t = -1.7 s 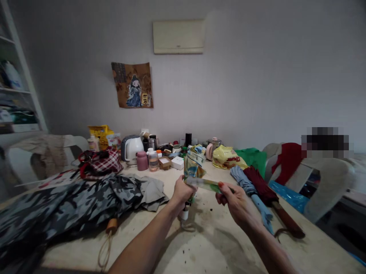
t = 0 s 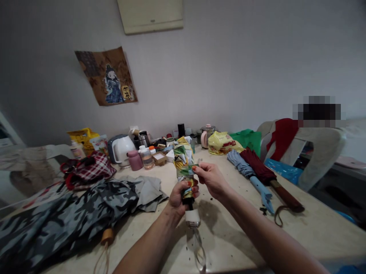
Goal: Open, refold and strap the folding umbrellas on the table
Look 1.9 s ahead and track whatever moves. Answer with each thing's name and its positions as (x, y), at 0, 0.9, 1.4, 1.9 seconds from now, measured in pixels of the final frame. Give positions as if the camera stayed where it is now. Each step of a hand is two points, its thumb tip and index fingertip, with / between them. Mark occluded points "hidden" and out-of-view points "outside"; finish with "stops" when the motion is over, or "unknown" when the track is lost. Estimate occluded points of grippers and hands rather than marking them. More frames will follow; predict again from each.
yellow and green leaf-print folding umbrella: (186, 175) (191, 179) (229, 167) (236, 171)
left hand: (191, 185)/(193, 180) (203, 192)/(201, 186) (198, 179)/(193, 175) (201, 191)/(200, 184)
right hand: (191, 167)/(198, 175) (194, 172)/(193, 157) (218, 161)/(220, 159) (210, 175)/(206, 170)

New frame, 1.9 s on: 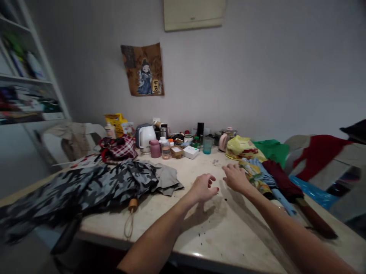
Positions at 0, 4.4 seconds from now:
grey camouflage folding umbrella: (80, 190) (208, 91)
left hand: (218, 189)/(216, 182) (211, 121)/(208, 129)
right hand: (226, 177)/(223, 172) (226, 163)/(223, 163)

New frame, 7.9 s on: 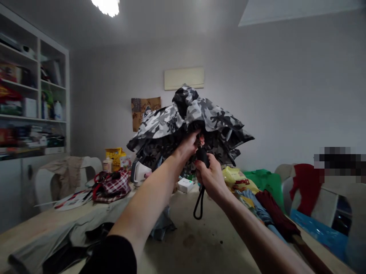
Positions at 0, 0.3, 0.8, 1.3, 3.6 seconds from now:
grey camouflage folding umbrella: (191, 128) (192, 130) (191, 131) (189, 124) (204, 123)
left hand: (201, 130)/(200, 133) (198, 132)/(198, 138) (196, 134)/(196, 138) (202, 141)/(200, 140) (203, 153)/(201, 150)
right hand: (196, 163)/(200, 159) (193, 164)/(197, 158) (193, 161)/(194, 156) (194, 161)/(196, 155) (194, 172)/(198, 161)

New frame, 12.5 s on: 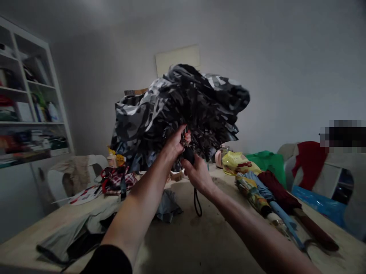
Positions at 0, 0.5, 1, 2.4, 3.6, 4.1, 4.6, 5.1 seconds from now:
grey camouflage folding umbrella: (180, 113) (179, 122) (184, 120) (180, 115) (168, 77) (165, 60) (164, 73) (172, 72)
left hand: (185, 125)/(186, 128) (186, 122)/(186, 125) (191, 134)/(193, 133) (188, 136)/(194, 133) (176, 102)/(174, 98) (184, 100)/(184, 97) (176, 103)/(178, 110) (184, 114)/(188, 119)
right hand: (183, 159)/(186, 162) (185, 154)/(186, 156) (187, 149)/(189, 144) (188, 151)/(189, 153) (180, 136)/(184, 140) (185, 124)/(190, 129) (178, 144)/(183, 149) (181, 142)/(185, 147)

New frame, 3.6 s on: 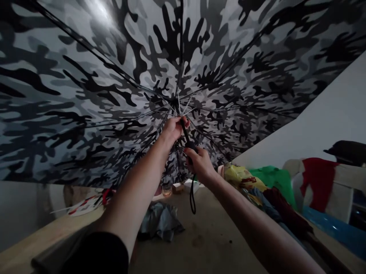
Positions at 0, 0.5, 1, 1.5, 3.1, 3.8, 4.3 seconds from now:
grey camouflage folding umbrella: (176, 99) (174, 87) (173, 95) (179, 95) (190, 158) (185, 179) (180, 182)
left hand: (181, 118)/(180, 115) (189, 117)/(189, 115) (181, 119)/(183, 125) (188, 129)/(192, 134) unknown
right hand: (185, 150)/(188, 154) (190, 140)/(194, 144) (183, 158)/(188, 162) (186, 156)/(189, 160) (192, 195)/(194, 196) (201, 198)/(197, 199) (202, 190)/(203, 196)

